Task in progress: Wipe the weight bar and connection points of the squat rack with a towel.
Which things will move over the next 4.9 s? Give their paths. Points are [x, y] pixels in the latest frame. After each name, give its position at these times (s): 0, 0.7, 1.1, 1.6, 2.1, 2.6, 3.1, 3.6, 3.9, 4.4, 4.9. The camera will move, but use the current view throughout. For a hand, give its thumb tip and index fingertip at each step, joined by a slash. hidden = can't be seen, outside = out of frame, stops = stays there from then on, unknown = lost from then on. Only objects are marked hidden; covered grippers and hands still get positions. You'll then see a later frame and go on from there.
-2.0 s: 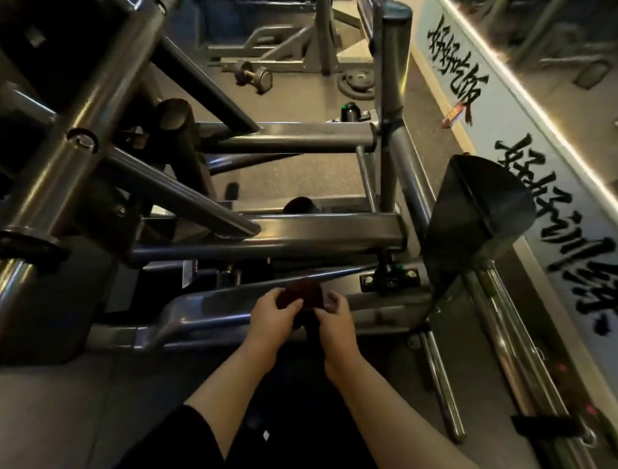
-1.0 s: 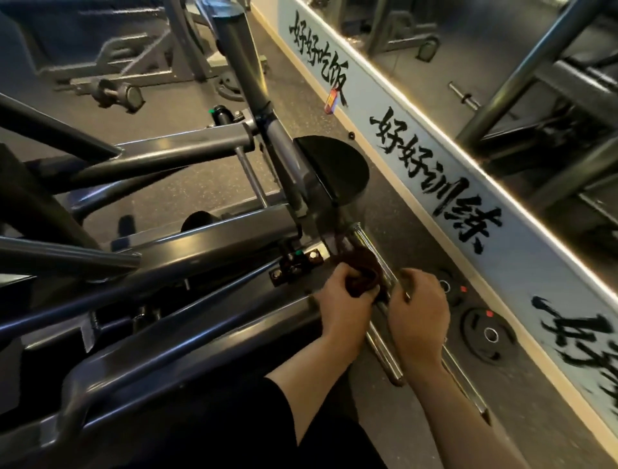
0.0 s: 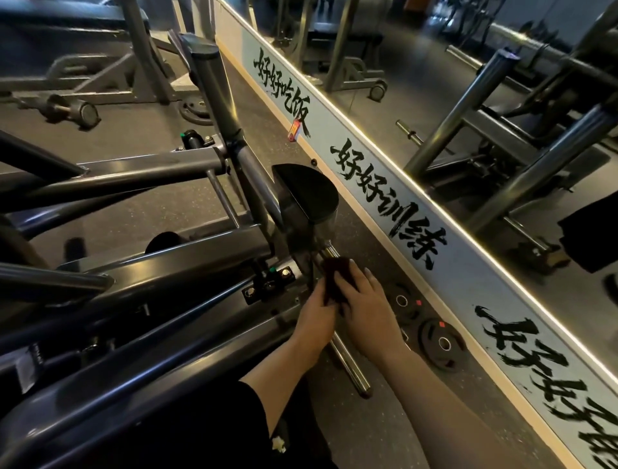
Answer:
dark red towel: [337, 277] [410, 357] [371, 352] [335, 306] [291, 228] [290, 226] [284, 217] [279, 213] [282, 216] [289, 240] [291, 251]
left hand: [342, 298]/[343, 268] [387, 349]/[385, 304] [370, 353]/[376, 339] [328, 311]/[328, 301] [291, 233]/[278, 220] [288, 229]/[280, 219] [282, 223]/[273, 212] [278, 215]/[270, 206] [283, 221]/[274, 209] [297, 239]/[290, 228] [286, 248]/[281, 240]
right hand: [342, 296]/[336, 263] [425, 388]/[412, 357] [367, 384]/[365, 355] [350, 305]/[344, 290] [308, 224]/[307, 190] [304, 220]/[308, 194] [301, 219]/[309, 198] [302, 223]/[310, 199] [297, 217]/[309, 197] [295, 208]/[309, 195] [286, 232]/[310, 195]

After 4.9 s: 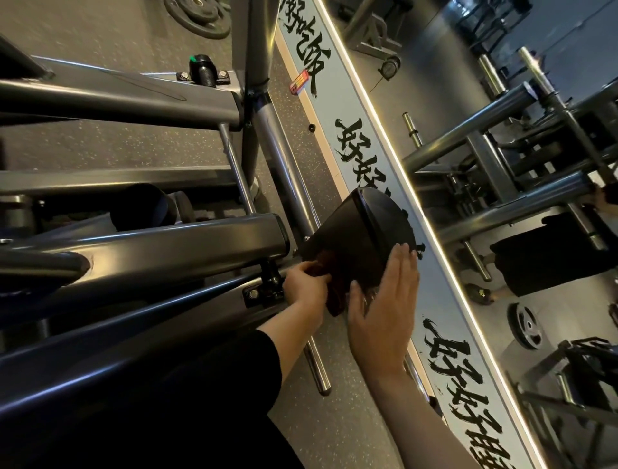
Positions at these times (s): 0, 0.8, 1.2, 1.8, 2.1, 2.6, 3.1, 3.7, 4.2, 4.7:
dark red towel: [329, 278] [308, 267] [302, 237] [328, 301] [341, 295] [439, 354] [422, 396] [428, 344] [425, 312] [402, 304]
left hand: [326, 273]/[317, 259] [305, 268]/[303, 259] [300, 246]/[298, 236] [320, 293]/[315, 285] [335, 290]/[334, 277] [421, 355]/[432, 350] [411, 385]/[419, 372] [418, 339]/[391, 315] [395, 313]/[380, 308] [388, 315]/[377, 308]
right hand: [358, 280]/[399, 246] [352, 300]/[347, 262] [350, 305]/[347, 273] [392, 316]/[419, 282] [372, 337]/[389, 305] [440, 358]/[448, 332] [439, 419]/[440, 381] [438, 352]/[430, 333] [429, 319]/[422, 298] [403, 313]/[401, 303]

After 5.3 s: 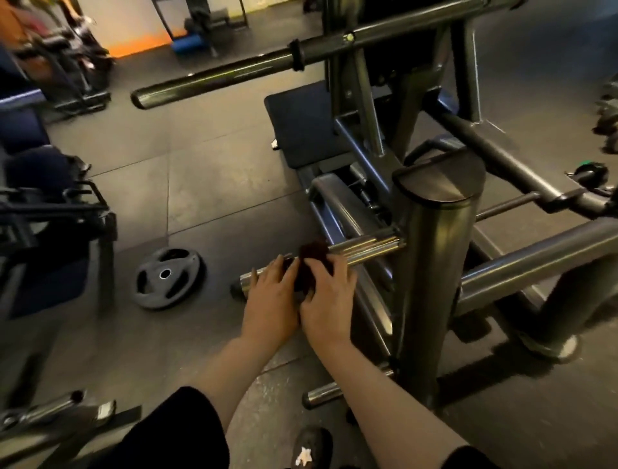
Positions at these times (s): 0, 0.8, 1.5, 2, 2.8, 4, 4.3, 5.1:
dark red towel: [313, 261] [418, 194] [401, 201] [437, 250] [475, 234] [467, 149] [475, 244] [477, 239]
left hand: [301, 292]/[295, 248] [380, 282]/[370, 229] [358, 282]/[362, 229] [377, 256]/[377, 220] [494, 178]/[494, 155] [486, 183]/[472, 171] [481, 189]/[479, 167] [471, 220]/[483, 179]
right hand: [309, 288]/[308, 255] [409, 227]/[403, 198] [397, 238]/[385, 206] [437, 266]/[447, 239] [464, 253]/[474, 233] [481, 150]/[468, 140] [461, 255]/[484, 238] [474, 241]/[476, 227]

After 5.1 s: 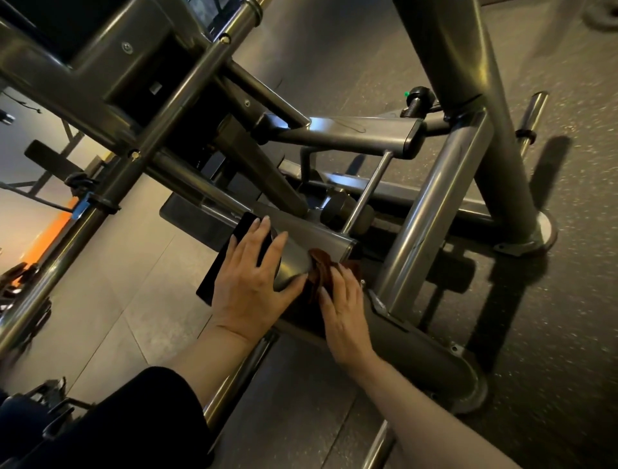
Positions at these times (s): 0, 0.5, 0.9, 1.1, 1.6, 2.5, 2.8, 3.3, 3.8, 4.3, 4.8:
dark red towel: [328, 278] [318, 296] [341, 330] [307, 319] [291, 321] [346, 344] [360, 354] [398, 351] [408, 345] [419, 334] [425, 338]
left hand: [300, 275]/[278, 232] [302, 272]/[279, 232] [283, 306]/[258, 261] [276, 385]/[251, 344] [292, 390]/[266, 343] [341, 395]/[328, 354] [351, 398]/[338, 364] [375, 381]/[383, 358] [395, 383]/[402, 365] [400, 383]/[412, 352] [412, 395]/[419, 369]
right hand: [321, 289]/[324, 261] [295, 321]/[320, 282] [311, 358]/[337, 320] [297, 360]/[290, 321] [298, 359]/[280, 326] [350, 367]/[351, 337] [353, 380]/[364, 340] [387, 363]/[390, 337] [403, 357]/[405, 337] [427, 340]/[423, 327] [433, 338]/[423, 329]

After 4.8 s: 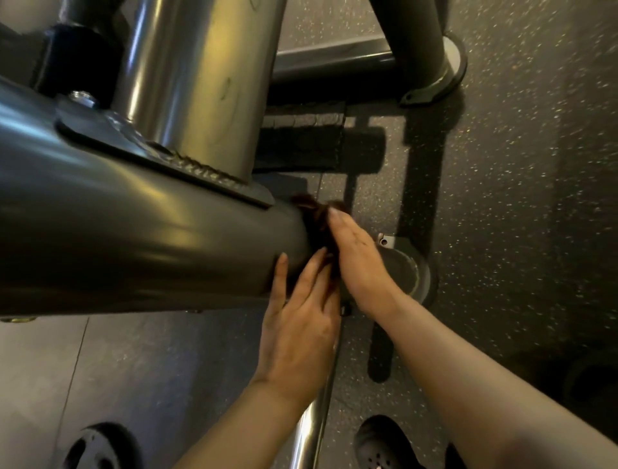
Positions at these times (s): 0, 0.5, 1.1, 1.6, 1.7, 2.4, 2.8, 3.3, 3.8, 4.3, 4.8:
dark red towel: [321, 220] [244, 229] outside outside outside [101, 337] [140, 332] [167, 342] [228, 327] [253, 341] [299, 327]
left hand: [321, 322]/[324, 276] [236, 313]/[198, 240] outside unknown
right hand: [331, 212]/[316, 207] [223, 264]/[230, 208] unknown

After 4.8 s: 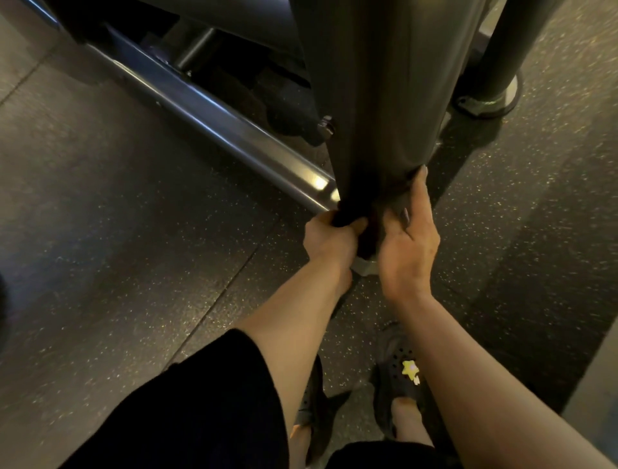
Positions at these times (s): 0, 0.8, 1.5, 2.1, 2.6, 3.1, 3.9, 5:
dark red towel: [357, 220] [406, 69] hidden [413, 190] [360, 236] [313, 289] [392, 208] [401, 216]
left hand: [364, 220]/[351, 208] [333, 54]/[336, 23] unknown
right hand: [392, 212]/[424, 170] [406, 63]/outside unknown

